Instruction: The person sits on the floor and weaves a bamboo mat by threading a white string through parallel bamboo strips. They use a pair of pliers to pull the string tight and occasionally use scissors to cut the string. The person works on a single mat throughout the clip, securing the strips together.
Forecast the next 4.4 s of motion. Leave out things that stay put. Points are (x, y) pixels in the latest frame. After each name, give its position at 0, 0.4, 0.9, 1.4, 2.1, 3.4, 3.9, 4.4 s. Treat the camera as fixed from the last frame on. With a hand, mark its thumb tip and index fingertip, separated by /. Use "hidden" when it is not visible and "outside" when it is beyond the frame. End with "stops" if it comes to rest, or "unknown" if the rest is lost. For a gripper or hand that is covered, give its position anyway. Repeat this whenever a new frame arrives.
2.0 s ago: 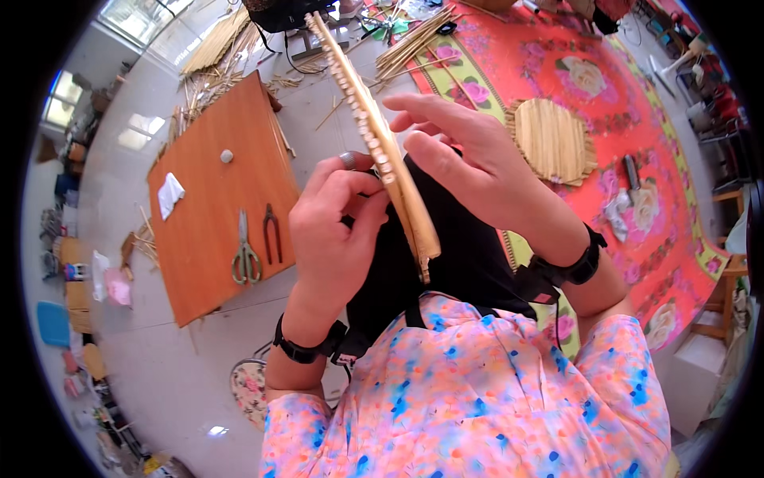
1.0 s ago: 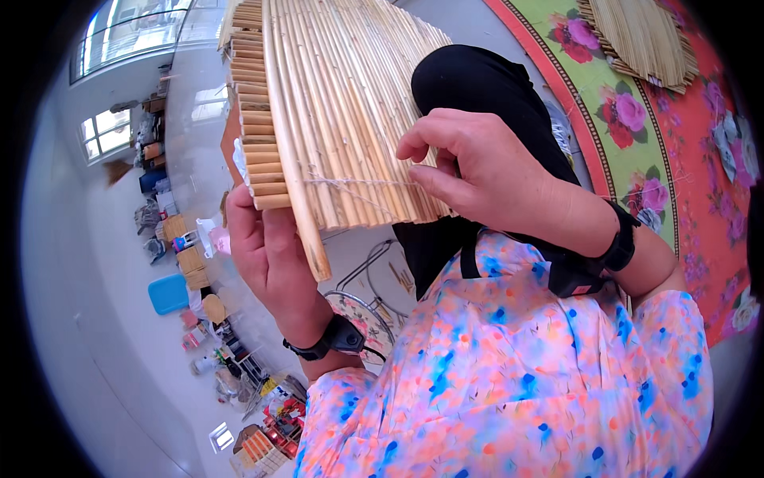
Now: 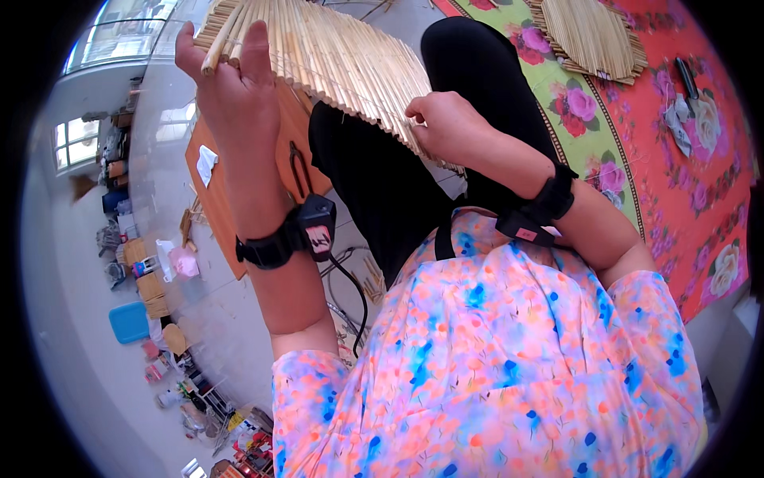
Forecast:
large bamboo strip mat: (334, 60) (347, 61) (345, 57) (352, 58) (323, 39) (320, 9) (324, 4) (325, 29)
left hand: (264, 20)/(198, 31) (231, 7)/(190, 3) outside outside (283, 19)/(222, 17) (396, 86)/(384, 64) (406, 94)/(396, 82) (328, 119)/(338, 120)
right hand: (418, 125)/(412, 114) (435, 127)/(428, 127) (416, 122)/(416, 118) (431, 115)/(434, 117) unknown

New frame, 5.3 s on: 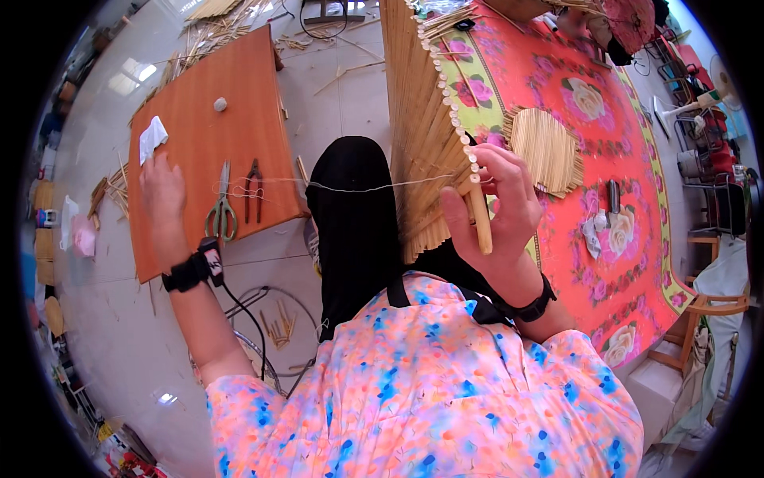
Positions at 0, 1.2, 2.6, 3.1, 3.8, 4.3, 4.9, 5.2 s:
large bamboo strip mat: (427, 131) (418, 121) (386, 120) (388, 123) (385, 126) (379, 129) (393, 124) (389, 114)
white string: (328, 188) (329, 171) hidden hidden hidden hidden hidden (289, 197)
left hand: (170, 164)/(163, 155) (330, 197)/(312, 134) (279, 178)/(273, 224) (312, 194)/(284, 220) (277, 164)/(273, 212) (256, 160)/(257, 212) (337, 203)/(298, 221) (454, 252)/(409, 235)
right hand: (446, 186)/(474, 150) (391, 233)/(425, 157) (381, 245)/(395, 183) (372, 264)/(374, 184) (391, 249)/(378, 191) (386, 258)/(364, 222) (413, 265)/(396, 203) (440, 185)/(469, 185)

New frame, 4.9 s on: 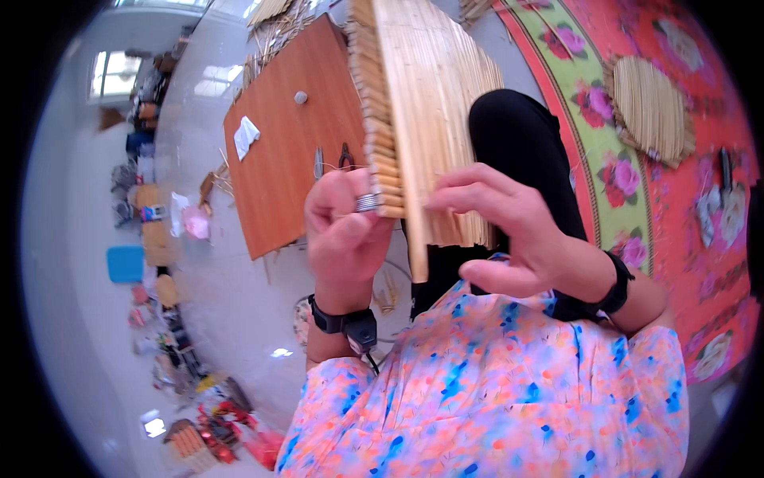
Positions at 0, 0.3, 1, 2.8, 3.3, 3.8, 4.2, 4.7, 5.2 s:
large bamboo strip mat: (424, 114) (419, 102) (471, 117) (477, 91) (443, 95) (424, 92) stops
white string: hidden (344, 198) (435, 161) hidden hidden (309, 214) hidden hidden hidden
left hand: (362, 216)/(340, 228) (504, 261)/(455, 239) (362, 169)/(359, 164) unknown
right hand: (462, 269)/(441, 202) (490, 178)/(528, 176) (555, 223)/(557, 214) (540, 42)/(537, 2) (493, 62)/(490, 30) (486, 76)/(484, 38) (493, 76)/(489, 41) stops

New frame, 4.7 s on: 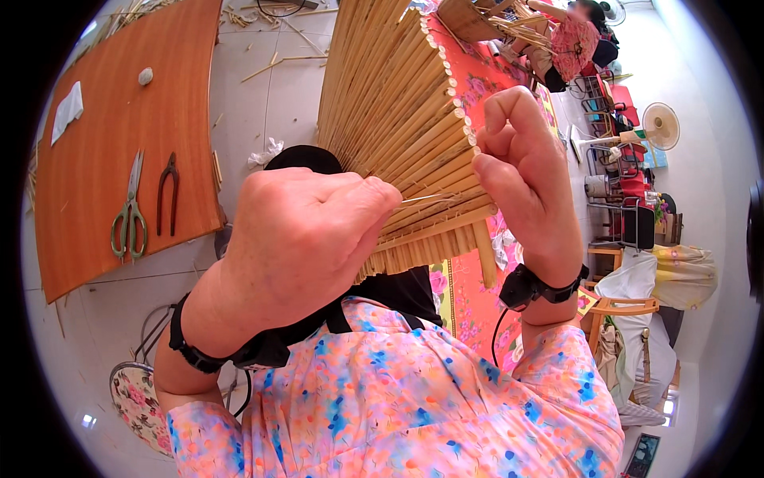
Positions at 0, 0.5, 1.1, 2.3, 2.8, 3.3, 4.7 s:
large bamboo strip mat: (396, 129) (398, 131) (400, 130) (403, 129) (404, 131) (416, 139) (399, 106)
long metal needle: (420, 198) (424, 199) (425, 200) (424, 199) (413, 196) (362, 197) hidden
left hand: (370, 209)/(386, 201) (370, 209)/(381, 205) (371, 212)/(382, 208) (373, 214)/(386, 207) (373, 202)/(386, 196) (345, 203)/(367, 191) (322, 207)/(335, 194)
right hand: (480, 155)/(494, 134) (482, 155)/(498, 137) (484, 154)/(500, 139) (483, 152)/(499, 137) (478, 156)/(486, 141) (437, 216)/(440, 158) (428, 256)/(425, 160)

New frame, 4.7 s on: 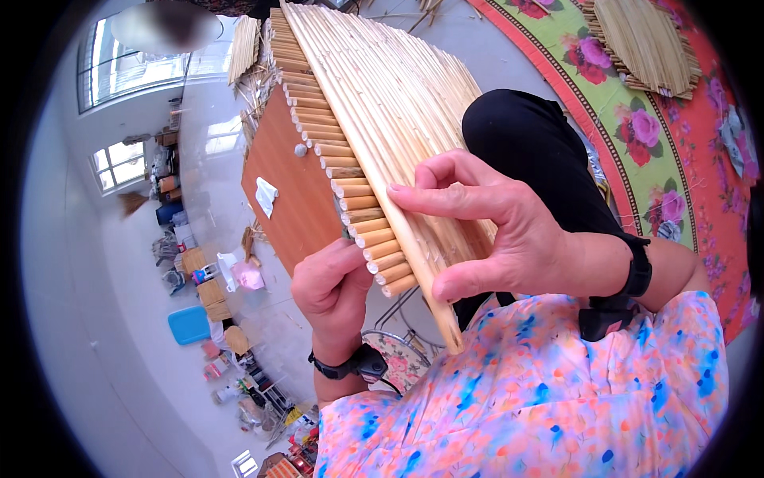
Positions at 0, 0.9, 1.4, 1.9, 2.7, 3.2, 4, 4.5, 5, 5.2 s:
large bamboo strip mat: (376, 137) (375, 136) (374, 141) (379, 141) (390, 146) (443, 127) outside (403, 72) (415, 118) (416, 115)
left hand: (374, 256)/(373, 247) (373, 257)/(379, 247) (360, 264)/(363, 254) (377, 254)/(366, 247) (296, 174)/(274, 114) (304, 92)/(298, 68) unknown
right hand: (432, 299)/(392, 206) (432, 299)/(392, 208) (431, 303)/(389, 205) (434, 301)/(391, 208) (510, 273)/(499, 252) (502, 313)/(486, 290) unknown

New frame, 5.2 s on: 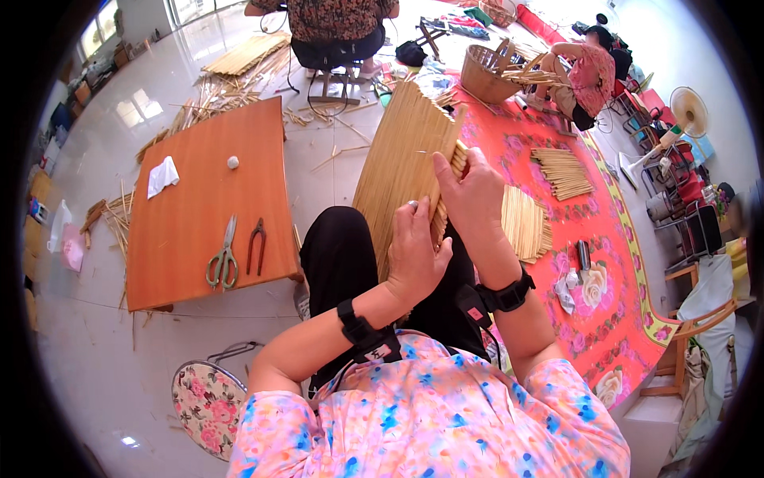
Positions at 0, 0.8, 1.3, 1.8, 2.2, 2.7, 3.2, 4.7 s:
large bamboo strip mat: (408, 173) (401, 171) (399, 167) (394, 167) (394, 167) (402, 178) (392, 176) (394, 163)
green-handled scissors: (224, 256) (224, 256) (228, 232) (375, 241) (406, 238) (356, 231) (223, 255) (222, 236)
dark red-handled pliers: (257, 245) (257, 245) (257, 245) (257, 245) (257, 245) (257, 245) (257, 245) (419, 211)
long metal needle: (424, 152) hidden hidden hidden hidden hidden hidden (424, 174)
left hand: (442, 238)/(426, 200) (229, 265)/(213, 260) (227, 238)/(232, 237) (388, 274)/(382, 241) (399, 278)/(388, 255) (354, 266)/(343, 250) (232, 267)/(216, 267) (415, 241)/(404, 236)
right hand: (436, 156)/(458, 166) (447, 164)/(469, 180) (445, 167)/(462, 166) (445, 157)/(465, 182) (446, 154)/(465, 180) (460, 149)/(474, 170) (456, 144)/(472, 169) (438, 153)/(453, 169)

